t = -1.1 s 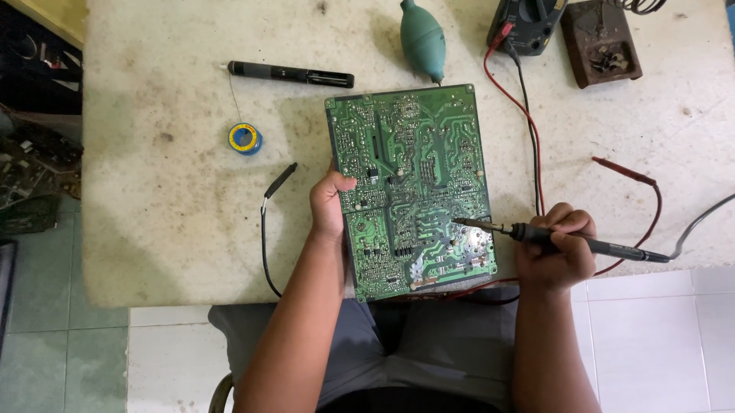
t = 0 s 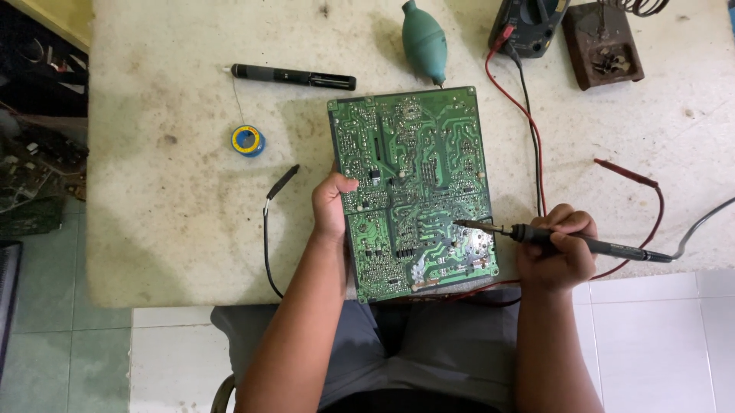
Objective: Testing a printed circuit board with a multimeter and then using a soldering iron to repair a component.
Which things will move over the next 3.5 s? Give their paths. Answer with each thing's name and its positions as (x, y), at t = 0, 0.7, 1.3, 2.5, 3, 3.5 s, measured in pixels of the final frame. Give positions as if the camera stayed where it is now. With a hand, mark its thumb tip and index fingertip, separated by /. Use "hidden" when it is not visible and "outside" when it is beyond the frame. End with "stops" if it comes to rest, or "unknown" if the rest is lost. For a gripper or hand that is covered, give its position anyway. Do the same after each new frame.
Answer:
black soldering iron: (562, 240) (562, 239) (560, 239) (525, 218) (516, 210) (513, 208)
left hand: (339, 187)/(342, 166) (339, 188)/(342, 164) (339, 187)/(343, 165) (339, 188)/(342, 164) (338, 188)/(340, 164) (348, 180)/(345, 190)
right hand: (556, 241)/(563, 237) (555, 241)/(562, 236) (562, 243)/(567, 237) (536, 228)/(539, 213) (522, 220)/(528, 206) (516, 221)/(521, 204)

